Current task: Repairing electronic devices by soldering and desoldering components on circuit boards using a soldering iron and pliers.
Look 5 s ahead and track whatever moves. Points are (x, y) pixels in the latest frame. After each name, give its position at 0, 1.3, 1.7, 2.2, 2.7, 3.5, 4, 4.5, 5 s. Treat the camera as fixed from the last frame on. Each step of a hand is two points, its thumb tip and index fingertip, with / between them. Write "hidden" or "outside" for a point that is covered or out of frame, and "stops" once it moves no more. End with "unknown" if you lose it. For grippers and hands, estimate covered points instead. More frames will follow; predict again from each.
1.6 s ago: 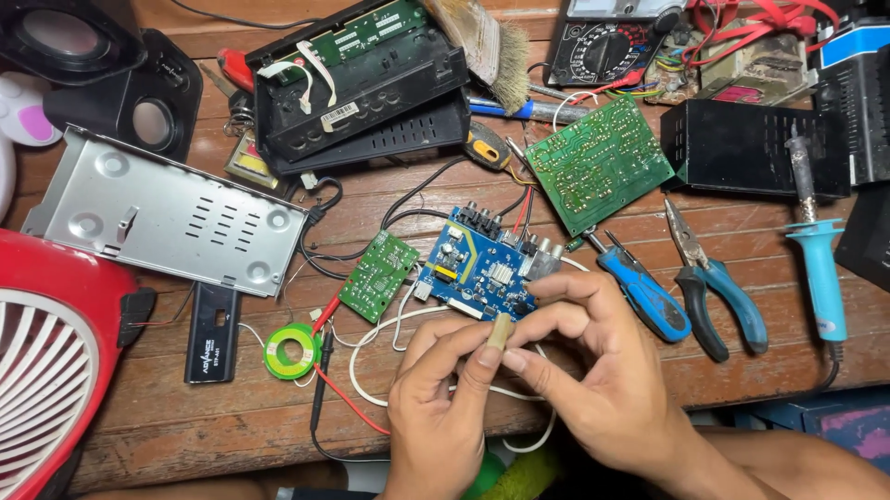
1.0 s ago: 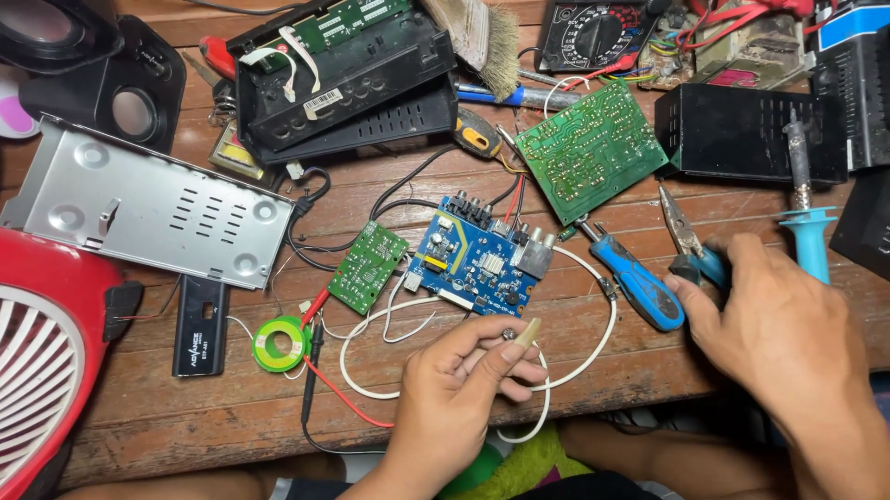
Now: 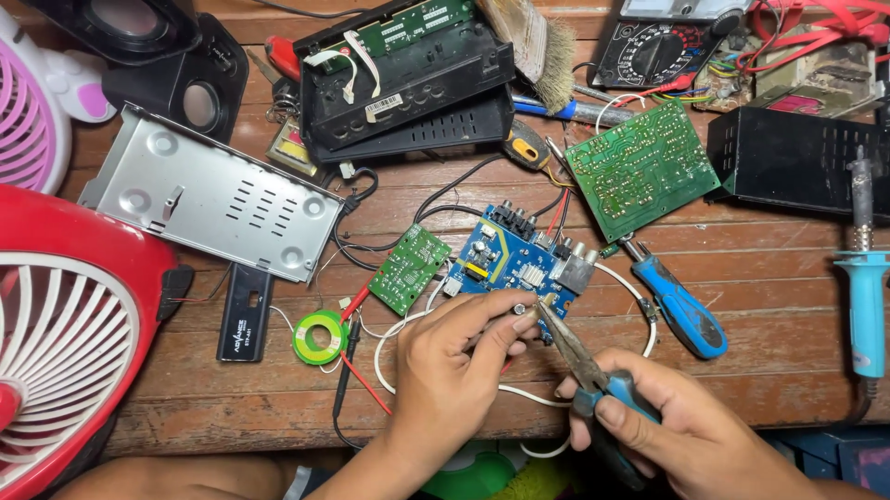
blue-handled needle-nose pliers: (595, 386) (573, 394) (572, 397) (574, 392) (579, 387) (578, 390) (719, 299) (741, 278) (728, 284)
small black capacitor: (520, 310) (518, 317) (516, 320) (512, 297) (525, 306) (523, 318) (514, 294) (515, 301) (561, 341)
left hand: (512, 315)/(531, 303) (494, 310)/(538, 308) (501, 312)/(538, 309) (511, 305)/(530, 290) (510, 313)/(535, 292) (490, 324)/(532, 300) (524, 306)/(538, 288) (533, 310)/(533, 298) (550, 336)/(558, 314)
right hand: (600, 400)/(565, 399) (578, 404)/(549, 420) (582, 408)/(550, 427) (580, 405)/(545, 412) (581, 399)/(558, 413) (575, 406)/(573, 443) (728, 309)/(710, 295) (720, 295)/(759, 274) (570, 345)/(588, 322)

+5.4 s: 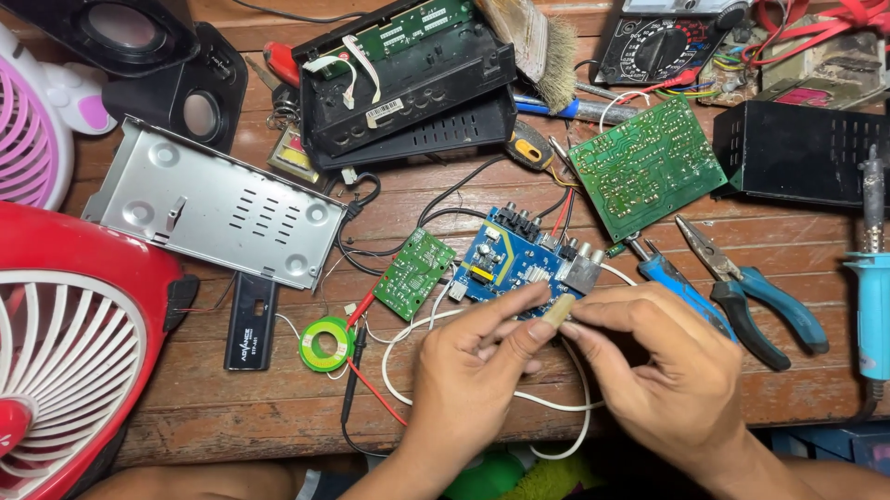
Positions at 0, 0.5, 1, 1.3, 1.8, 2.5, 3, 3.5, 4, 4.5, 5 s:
small black capacitor: (565, 321) (582, 314) (582, 324) (584, 314) (571, 310) (580, 310) (583, 311) (585, 311) (585, 312) (591, 310) (593, 309)
blue circuit board: (526, 262) (528, 274) (535, 287) (548, 269) (561, 271) (570, 274) (571, 274) (571, 274) (571, 273) (576, 274) (578, 277)
left hand: (548, 326)/(543, 286) (504, 281)/(477, 240) (539, 301)/(494, 280) (526, 289)/(500, 283) (537, 305)/(518, 287) (543, 311)/(531, 292) (543, 313)/(532, 293) (542, 316)/(532, 294) (545, 317)/(533, 295) (544, 325)/(543, 297) (549, 327)/(545, 301)
right hand: (569, 320)/(574, 315) (589, 322)/(596, 323) (588, 330)/(596, 327) (596, 321)/(597, 308) (586, 314)/(582, 305) (601, 313)/(594, 305) (600, 317)/(600, 306) (602, 315)/(599, 304) (601, 317)/(598, 306) (609, 316)/(605, 303) (625, 321)/(604, 313)

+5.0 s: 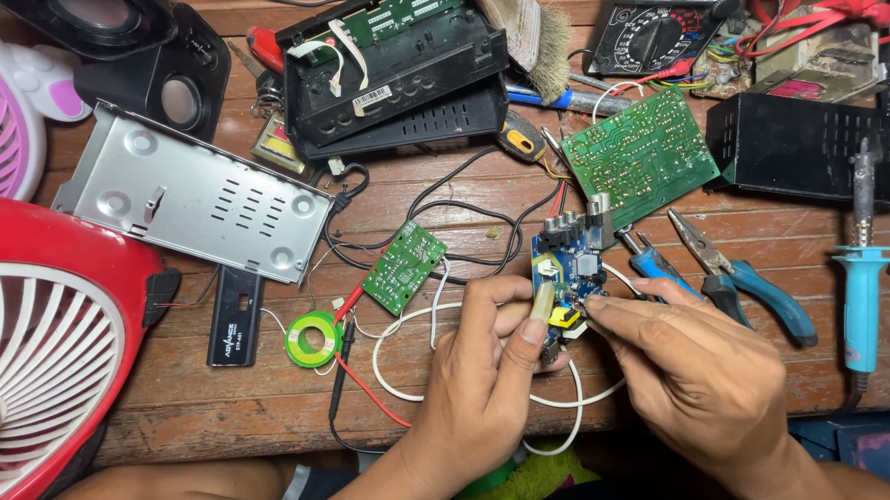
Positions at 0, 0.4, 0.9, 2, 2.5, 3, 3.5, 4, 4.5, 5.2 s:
small black capacitor: (584, 306) (583, 306) (583, 306) (580, 310) (578, 302) (583, 303) (591, 309) (585, 305) (581, 315) (562, 321)
blue circuit board: (569, 272) (570, 274) (569, 272) (566, 278) (563, 281) (566, 284) (572, 284) (566, 283) (560, 282) (532, 305)
left hand: (539, 324)/(535, 297) (538, 327)/(537, 299) (540, 328)/(537, 301) (541, 327)/(534, 309) (537, 339)/(532, 318) (544, 349)/(538, 321) (545, 352)/(540, 314) (542, 348)/(530, 311) (545, 363)/(532, 322) (462, 351)/(509, 275)
right hand: (616, 317)/(595, 309) (615, 320)/(591, 309) (614, 319)/(592, 311) (599, 329)/(587, 314) (607, 322)/(587, 306) (620, 315)/(592, 310) (607, 319)/(630, 289) (620, 322)/(598, 318) (603, 339)/(591, 324) (594, 378)/(562, 346)

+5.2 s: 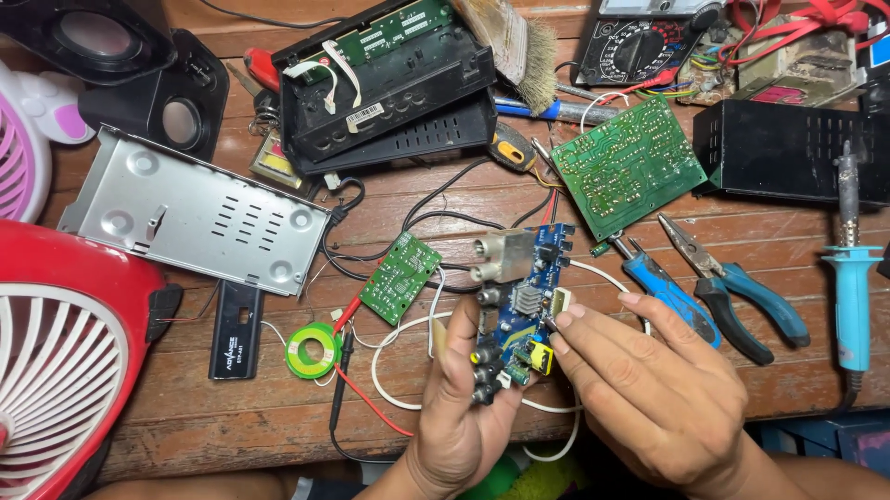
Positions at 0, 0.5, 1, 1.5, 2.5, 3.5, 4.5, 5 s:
small black capacitor: (551, 324) (573, 334) (571, 330) (578, 324) (568, 321) stops
blue circuit board: (523, 308) (531, 337) (541, 346) (538, 352) (543, 364) stops
left hand: (455, 355)/(501, 280) (564, 455)/(530, 285) (586, 458)/(529, 290) (589, 445)/(513, 280) (593, 441)/(526, 304) (597, 437)/(531, 300) (602, 442)/(525, 294) (600, 447)/(527, 295)
right hand: (582, 378)/(552, 348) (625, 380)/(585, 352) (598, 344)/(584, 342) (587, 339)/(636, 300) (587, 336)/(625, 307) (585, 337)/(631, 303) (592, 328)/(640, 296) (588, 330)/(623, 298)

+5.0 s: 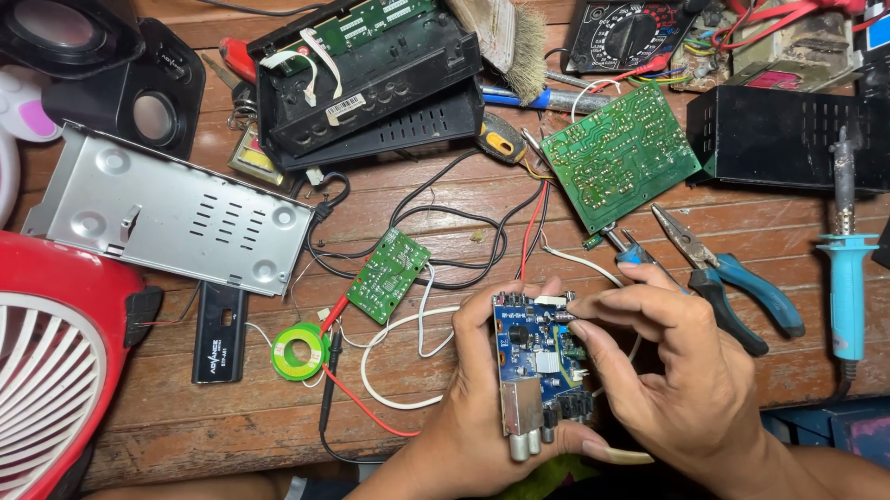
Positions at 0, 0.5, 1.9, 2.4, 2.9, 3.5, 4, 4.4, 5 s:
small black capacitor: (563, 317) (562, 318) (561, 320) (561, 321) (552, 318) (548, 317) (589, 293) stops
blue circuit board: (538, 361) (539, 362) (537, 368) (538, 367) (530, 361) (526, 360) (474, 328) (473, 330) (482, 334)
left hand: (592, 452)/(517, 295) (591, 452)/(519, 296) (590, 441)/(521, 299) (588, 444)/(523, 299) (582, 434)/(498, 296) (581, 431)/(497, 295) (496, 343)/(457, 257) (489, 353)/(460, 258) (503, 350)/(470, 260)
right hand: (580, 328)/(615, 296) (580, 333)/(617, 298) (583, 330)/(615, 307) (579, 331)/(617, 307) (569, 318)/(577, 280) (573, 322)/(591, 268) (600, 295)/(613, 258) (601, 293)/(605, 258) (605, 306)/(617, 261)

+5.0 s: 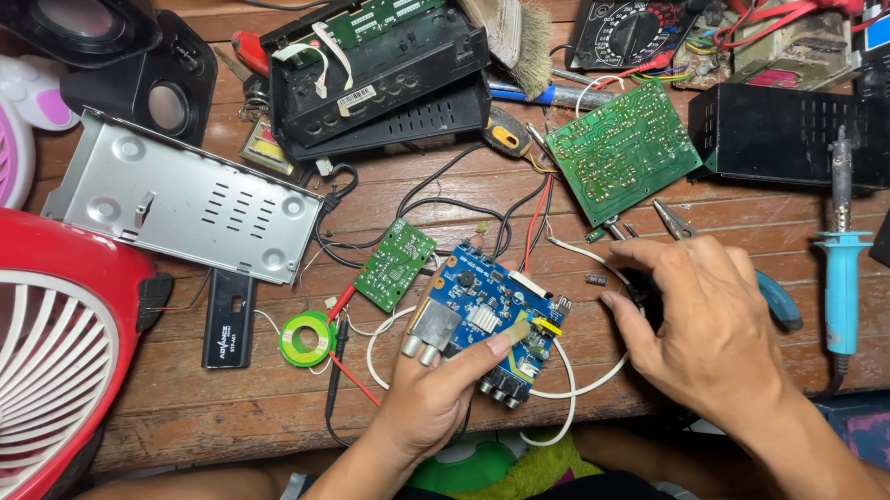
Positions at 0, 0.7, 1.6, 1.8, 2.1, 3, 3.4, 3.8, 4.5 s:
blue circuit board: (487, 321) (552, 295) (498, 289) (500, 288) (506, 283) (505, 286) (502, 286) (489, 288) (473, 284)
light blue soldering iron: (841, 244) (841, 244) (841, 244) (829, 257) (829, 262) (705, 321) (687, 328) (683, 349) (661, 324)
small green circuit board: (394, 265) (394, 265) (394, 265) (394, 265) (394, 265) (394, 265) (384, 270) (374, 276) (349, 294)
left hand: (508, 336)/(476, 250) (484, 311)/(434, 220) (455, 262)/(466, 260) (479, 283)/(482, 287) (491, 289)/(490, 293) (479, 282)/(492, 262) (470, 281)/(485, 269) (464, 275)/(472, 267) (448, 261)/(446, 261)
right hand: (607, 296)/(620, 251) (547, 366)/(589, 245) (597, 305)/(622, 241) (842, 256)/(888, 257) (807, 297)/(849, 293) (736, 361)/(744, 322) (718, 352)/(694, 343) (724, 332)/(686, 374) (686, 339)/(644, 364)

